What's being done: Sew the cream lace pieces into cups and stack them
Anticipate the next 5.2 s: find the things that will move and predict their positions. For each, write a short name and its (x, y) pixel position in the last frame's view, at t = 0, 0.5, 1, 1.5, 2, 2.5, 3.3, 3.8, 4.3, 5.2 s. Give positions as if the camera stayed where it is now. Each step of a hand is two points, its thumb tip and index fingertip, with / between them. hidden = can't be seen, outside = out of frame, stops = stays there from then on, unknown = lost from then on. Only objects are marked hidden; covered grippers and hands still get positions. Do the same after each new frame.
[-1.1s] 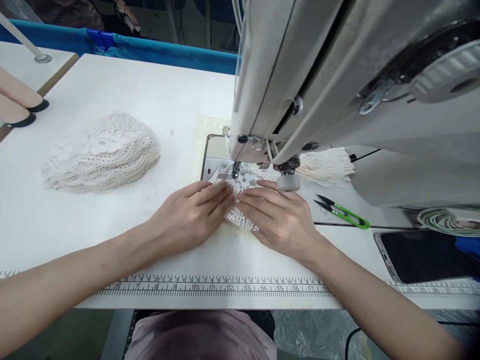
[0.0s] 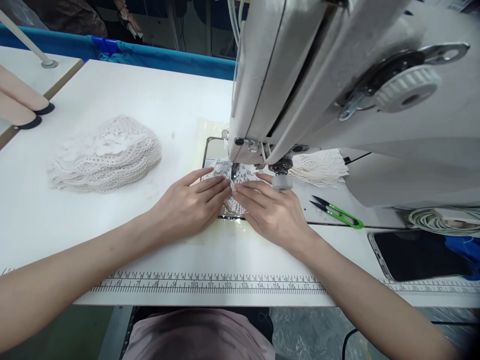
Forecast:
cream lace piece: (235, 183) (233, 173) (230, 170) (223, 159) (222, 153) (206, 215) (218, 208) (210, 210) (211, 226) (214, 215)
left hand: (225, 203)/(234, 193) (227, 202)/(234, 188) (226, 205)/(231, 189) (228, 195)/(233, 178) (226, 189)/(226, 165) (215, 194)/(213, 185) (233, 205)/(225, 200) (221, 203)/(218, 201) (228, 205)/(214, 216) (222, 197)/(216, 202)
right hand: (247, 201)/(233, 195) (243, 197)/(234, 191) (241, 200)/(234, 193) (241, 193)/(238, 182) (243, 193)/(242, 183) (247, 193)/(241, 188) (236, 211)/(236, 198) (235, 205)/(240, 198) (235, 205)/(233, 206) (240, 206)/(234, 204)

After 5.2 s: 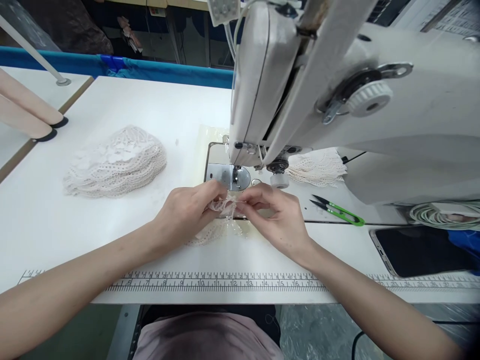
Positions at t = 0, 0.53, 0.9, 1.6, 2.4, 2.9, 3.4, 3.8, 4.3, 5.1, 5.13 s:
cream lace piece: (217, 215) (218, 219) (220, 219) (209, 244) (232, 196) (232, 193) (232, 187) (232, 188) (224, 183) stops
left hand: (225, 198)/(219, 202) (225, 200)/(225, 206) (222, 203)/(225, 208) (226, 222)/(225, 228) (234, 210)/(239, 194) (234, 204)/(240, 188) (233, 204)/(240, 190) (232, 198)/(239, 186) (213, 199)/(219, 204) (232, 188)/(226, 197) (231, 190)/(227, 197)
right hand: (242, 205)/(237, 204) (234, 209)/(230, 202) (236, 210)/(233, 207) (238, 215)/(236, 218) (252, 193)/(237, 187) (253, 195)/(240, 185) (255, 195)/(241, 185) (253, 191)/(242, 181) (244, 202)/(234, 195) (243, 187)/(238, 188) (242, 189)/(238, 189)

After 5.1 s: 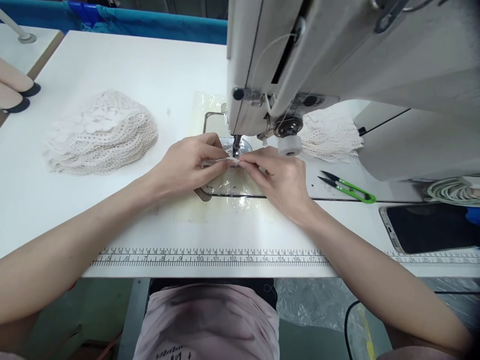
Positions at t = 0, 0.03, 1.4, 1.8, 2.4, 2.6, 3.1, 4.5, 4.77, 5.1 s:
cream lace piece: (227, 160) (226, 159) (219, 149) (218, 145) (215, 138) (216, 136) (218, 136) (249, 173) (249, 170) (251, 153)
left hand: (231, 162)/(225, 173) (231, 164)/(226, 173) (227, 179)/(236, 169) (227, 176)/(238, 165) (228, 170)/(238, 160) (228, 171)/(236, 160) (215, 160)/(227, 148) (221, 178)/(241, 167) stops
right hand: (244, 161)/(238, 163) (243, 163)/(238, 164) (253, 171)/(239, 170) (255, 167)/(241, 166) (255, 165)/(240, 159) (256, 165)/(240, 159) (240, 177)/(224, 173) (248, 167)/(243, 152) (247, 167)/(244, 157) (256, 170)/(242, 168)

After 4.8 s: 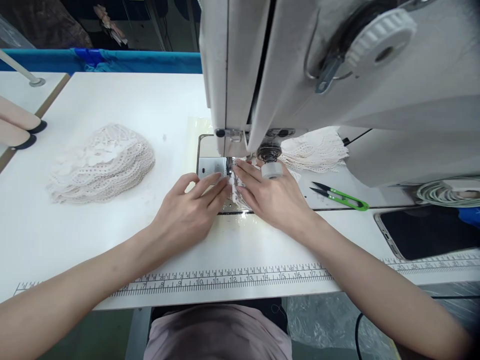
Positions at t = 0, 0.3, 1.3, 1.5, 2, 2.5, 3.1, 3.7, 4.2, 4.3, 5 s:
cream lace piece: (242, 188) (243, 173) (245, 170) (245, 169) (244, 169) (246, 164) (249, 162) (252, 164) (253, 207) (236, 202) (190, 244)
left hand: (215, 198)/(232, 186) (218, 198)/(233, 188) (218, 196)/(232, 187) (219, 195)/(232, 186) (217, 193)/(230, 184) (218, 185)/(227, 175) (216, 182)/(225, 170) (213, 184)/(220, 175) (223, 205)/(228, 198) (216, 197)/(214, 200) (144, 274)/(124, 267)
right hand: (240, 185)/(237, 174) (249, 188)/(235, 186) (248, 189)/(234, 185) (247, 190)/(235, 186) (247, 193)/(231, 191) (250, 186)/(233, 180) (248, 184)/(236, 173) (254, 183)/(238, 176) (239, 200)/(238, 196) (241, 209)/(234, 189) (191, 266)/(193, 263)

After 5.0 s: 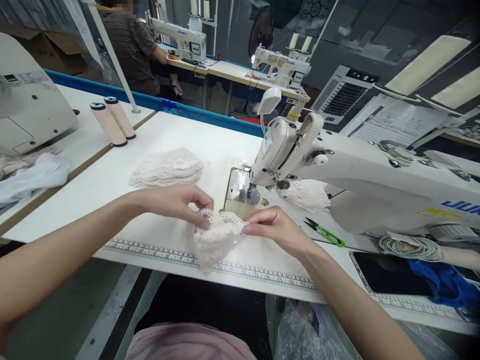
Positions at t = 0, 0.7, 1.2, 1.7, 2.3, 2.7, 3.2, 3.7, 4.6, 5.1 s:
cream lace piece: (217, 236) (171, 144) (179, 167) (181, 166) (170, 164) stops
cream lace piece: hidden hidden hidden hidden hidden hidden (297, 192) (292, 188) (256, 232) (248, 227)
left hand: (212, 230)/(196, 226) (151, 136)/(144, 140) (158, 176)/(157, 176) (171, 183)/(180, 169) (259, 244)/(252, 237) (264, 232)/(262, 228) (262, 231)/(268, 230) (261, 230)/(269, 229) (257, 216)/(249, 217) (253, 210)/(242, 206)
right hand: (241, 229)/(239, 230) (182, 147)/(183, 144) (194, 170)/(188, 170) (215, 195)/(207, 198) (293, 202)/(287, 195) (294, 193)/(290, 193) (306, 194)/(299, 187) (302, 196)/(293, 194) (259, 214)/(257, 203) (258, 212)/(255, 210)

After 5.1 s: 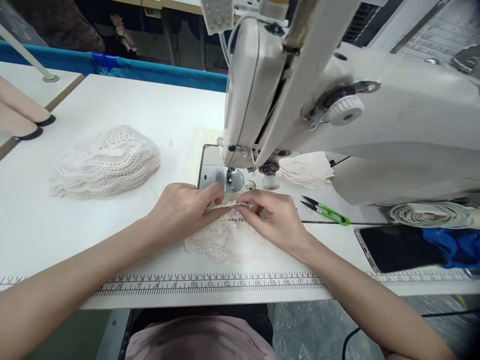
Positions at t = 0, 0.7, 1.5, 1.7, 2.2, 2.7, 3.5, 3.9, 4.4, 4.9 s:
cream lace piece: (223, 232) (227, 236) (223, 243) (226, 224) (231, 222) (231, 214) (232, 213) (233, 208) (231, 195) (235, 193)
left hand: (230, 206)/(215, 202) (220, 206)/(215, 220) (227, 217)/(221, 221) (222, 206)/(223, 192) (230, 212)/(234, 199) (229, 208)/(235, 193) (229, 207)/(233, 193) (228, 203)/(231, 189) (218, 212)/(213, 217) (222, 198)/(226, 193)
right hand: (238, 207)/(233, 205) (243, 213)/(235, 211) (236, 212)/(233, 212) (233, 196)/(229, 196) (240, 195)/(237, 188) (238, 194)/(237, 188) (238, 193)/(238, 186) (240, 193)/(239, 189) (244, 213)/(242, 217) (247, 197)/(237, 193)

